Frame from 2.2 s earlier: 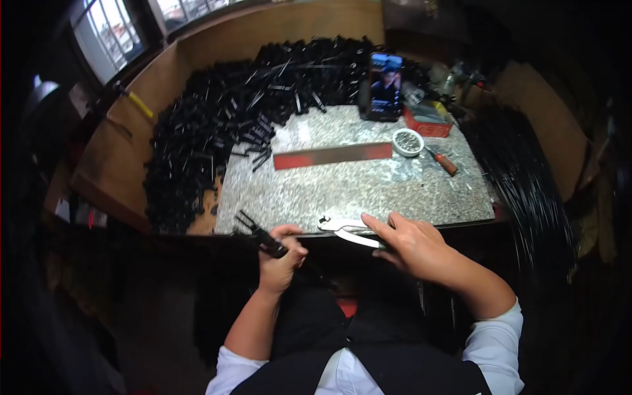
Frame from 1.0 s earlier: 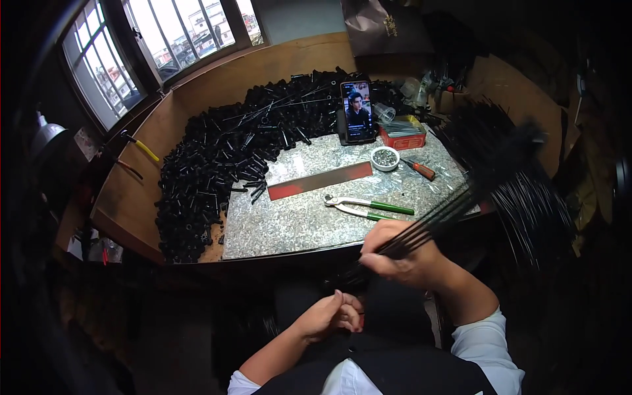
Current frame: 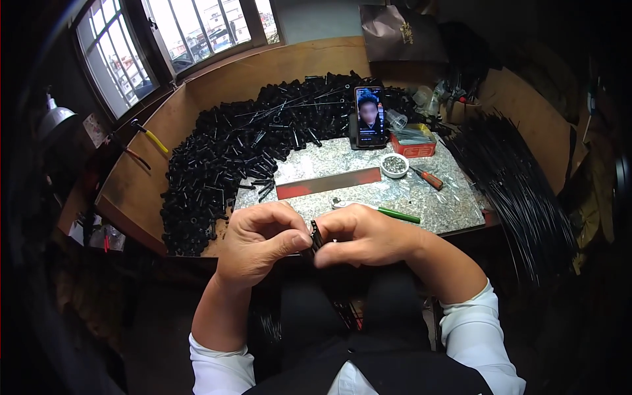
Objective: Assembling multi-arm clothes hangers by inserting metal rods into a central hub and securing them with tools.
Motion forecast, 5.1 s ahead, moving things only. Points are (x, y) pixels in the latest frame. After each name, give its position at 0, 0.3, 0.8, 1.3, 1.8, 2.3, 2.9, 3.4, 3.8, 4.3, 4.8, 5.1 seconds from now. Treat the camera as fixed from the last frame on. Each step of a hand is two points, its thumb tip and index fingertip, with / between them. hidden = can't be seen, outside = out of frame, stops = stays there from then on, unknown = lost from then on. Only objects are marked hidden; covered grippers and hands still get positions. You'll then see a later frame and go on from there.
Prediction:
bundle of black metal ribs: (317, 242) (308, 231) (309, 230) (309, 228) (324, 217) (322, 216) (322, 218) (323, 222) (325, 218) (320, 220) (315, 222) (315, 224)
black plastic hub: hidden hidden hidden hidden hidden hidden hidden (294, 186) (303, 184) (301, 191) (300, 196) (301, 200)
left hand: (304, 237)/(300, 233) (292, 211)/(288, 213) (288, 206)/(292, 209) (290, 201)/(295, 202) (180, 201)/(180, 193) (214, 235)/(218, 231) (221, 213)/(221, 209) (289, 196)/(293, 172) (301, 197)/(304, 172) (299, 203)/(299, 180) (294, 206)/(296, 188) (292, 211)/(297, 195)
right hand: (316, 264)/(327, 256) (299, 238)/(325, 237) (303, 234)/(313, 240) (303, 229)/(314, 225) (316, 213)/(315, 206) (316, 211)/(317, 209) (315, 212)/(319, 212) (316, 218)/(319, 214) (320, 212)/(323, 210) (313, 221)/(316, 218) (313, 223)/(309, 220) (314, 224)/(307, 224)

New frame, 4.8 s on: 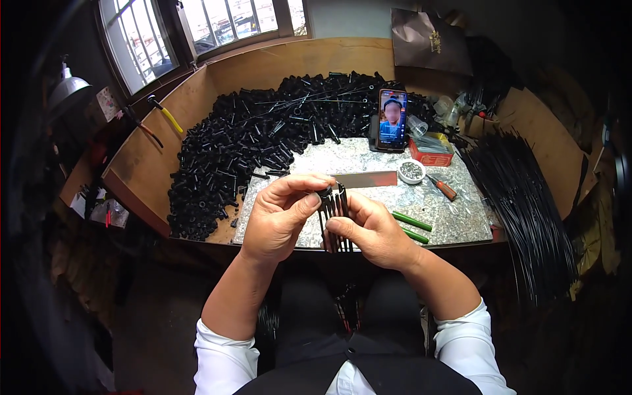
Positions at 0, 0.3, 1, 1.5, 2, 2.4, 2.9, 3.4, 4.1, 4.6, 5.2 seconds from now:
green-handled pincers: (403, 224) (403, 224) (403, 224) (403, 224) (403, 224) (403, 224) (403, 224) (403, 224) (370, 211) (360, 225) (353, 224)
bundle of black metal ribs: (335, 219) (334, 221) (330, 227) (328, 219) (315, 231) (311, 228) (315, 231) (311, 237) (316, 243) (316, 249) (324, 249)
black plastic hub: (324, 192) (324, 195) (324, 200) (315, 183) (302, 204) (308, 219) (315, 221) (308, 227) (316, 235) (315, 241) (322, 244)
left hand: (316, 201)/(320, 183) (314, 206)/(321, 190) (316, 210)/(327, 188) (301, 193)/(301, 164) (305, 214)/(305, 194) (321, 227)/(315, 211) (324, 224)/(314, 200) (319, 228)/(304, 205) (331, 230)/(324, 235) (332, 238)/(319, 235) (353, 246)/(330, 229)
right hand: (332, 221)/(327, 216) (333, 221)/(325, 220) (333, 226)/(319, 227) (320, 222)/(319, 219) (314, 227)/(318, 231) (314, 237)/(324, 238) (326, 236)/(335, 236) (338, 255)/(343, 246) (388, 225)/(398, 219) (392, 238)/(405, 227) (391, 226)/(391, 218)

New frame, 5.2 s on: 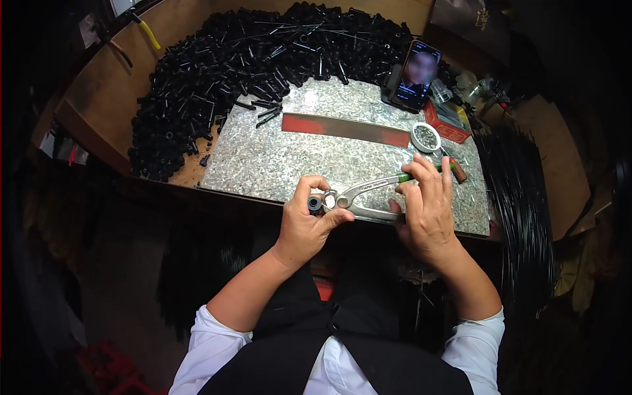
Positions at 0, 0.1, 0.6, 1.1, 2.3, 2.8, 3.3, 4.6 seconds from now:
green-handled pincers: (375, 197) (377, 202) (361, 240) (359, 247) (363, 256) (363, 248) (433, 127) (413, 111)
bundle of black metal ribs: (316, 211) (314, 210) (317, 227) (309, 234) (322, 242) (321, 236) (323, 257) (317, 231)
black plastic hub: (314, 204) (313, 203) (315, 220) (306, 229) (321, 237) (320, 231) (323, 252) (318, 225)
left hand: (353, 214)/(327, 187) (354, 213)/(329, 193) (351, 257)/(334, 213) (339, 271)/(331, 228) (350, 280)/(342, 236) (357, 270)/(335, 213) (340, 296)/(348, 232) (357, 249)/(327, 196)
right hand: (401, 199)/(405, 190) (398, 205)/(407, 195) (379, 262)/(386, 246) (382, 271)/(389, 247) (399, 275)/(377, 246) (371, 268)/(377, 261) (442, 149)/(445, 149) (426, 131)/(429, 128)

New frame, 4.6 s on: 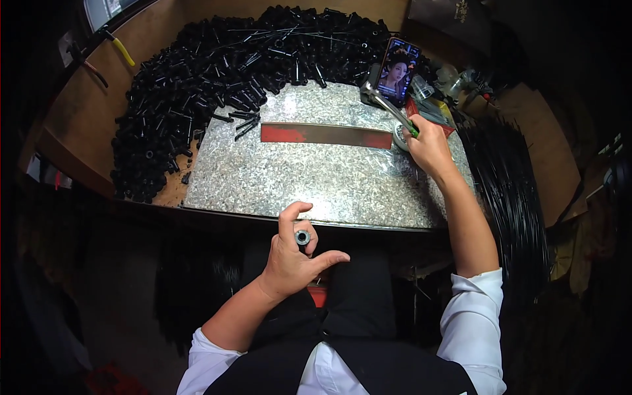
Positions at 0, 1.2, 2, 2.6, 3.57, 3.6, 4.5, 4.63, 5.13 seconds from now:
green-handled pincers: (392, 110) (365, 242) (336, 238) (333, 253) (337, 256) (338, 256) (347, 267) (345, 267) (355, 236)
bundle of black metal ribs: (302, 244) (305, 255) (297, 260) (266, 247) (286, 250) (286, 250) (292, 254) (294, 254) (226, 256)
black plastic hub: (302, 237) (304, 249) (296, 254) (262, 240) (283, 244) (283, 244) (291, 248) (293, 248) (212, 245)
left hand: (344, 257)/(309, 207) (347, 282)/(311, 208) (338, 289)/(308, 214) (315, 267)/(279, 202) (333, 267)/(296, 217) (333, 265)/(296, 217) (335, 271)/(309, 220) (332, 264)/(310, 220) (267, 254)/(222, 194)
right hand: (406, 130)/(409, 126) (320, 252)/(319, 247) (305, 266)/(314, 252) (369, 266)/(351, 230) (379, 259)/(356, 232) (380, 260)/(357, 232) (387, 274)/(363, 250) (385, 275)/(360, 250) (384, 264)/(372, 219)

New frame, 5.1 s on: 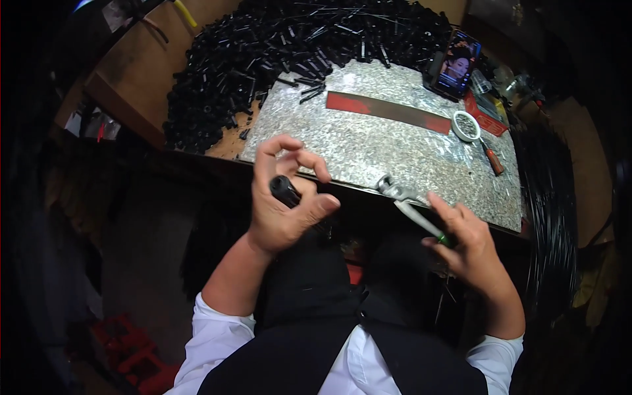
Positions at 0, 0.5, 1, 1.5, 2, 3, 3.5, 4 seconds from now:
green-handled pincers: (415, 208) (417, 159) stops
bundle of black metal ribs: (291, 198) (213, 225) (171, 241) (184, 228) hidden hidden hidden hidden
right hand: (434, 243)/(434, 193) (434, 182)/(436, 150) (442, 176)/(438, 152) (449, 175)/(445, 154) (450, 178)/(446, 156) (439, 199)/(438, 167) (529, 215)/(538, 208) (534, 214)/(538, 212)

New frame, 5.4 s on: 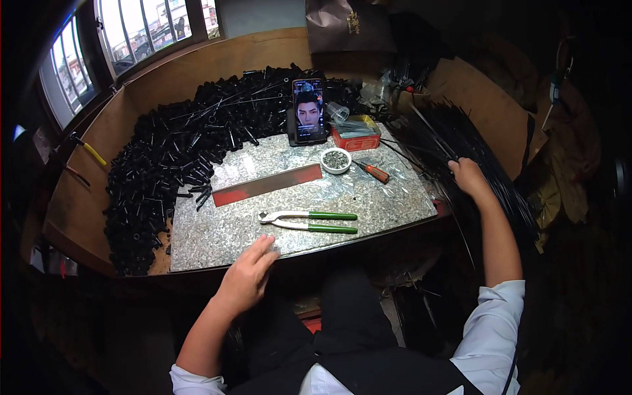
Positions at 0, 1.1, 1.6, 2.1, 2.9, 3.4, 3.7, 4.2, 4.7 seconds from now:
bundle of black metal ribs: (449, 163) (425, 107) (294, 166) (229, 199) (165, 258) (174, 258) (164, 266) (156, 240) (181, 184)
clear plastic cup: (370, 93) (370, 93) (370, 93) (370, 93) (383, 116) (358, 82) (349, 82) (349, 82) hidden
left hand: (266, 269)/(276, 255) (301, 202)/(272, 171) (291, 215)/(230, 143) (246, 197)/(226, 163) (136, 231)/(134, 228) (131, 229)/(129, 227) (129, 238)/(128, 236) (135, 209)/(134, 204) (185, 173)/(185, 164)
right hand: (450, 163)/(459, 169) (432, 115)/(445, 125) (305, 194)/(313, 193) (241, 242)/(237, 220) (389, 117)/(389, 118) (363, 84)/(364, 77) (360, 107)/(352, 98) (312, 197)/(307, 177) (329, 214)/(320, 193)

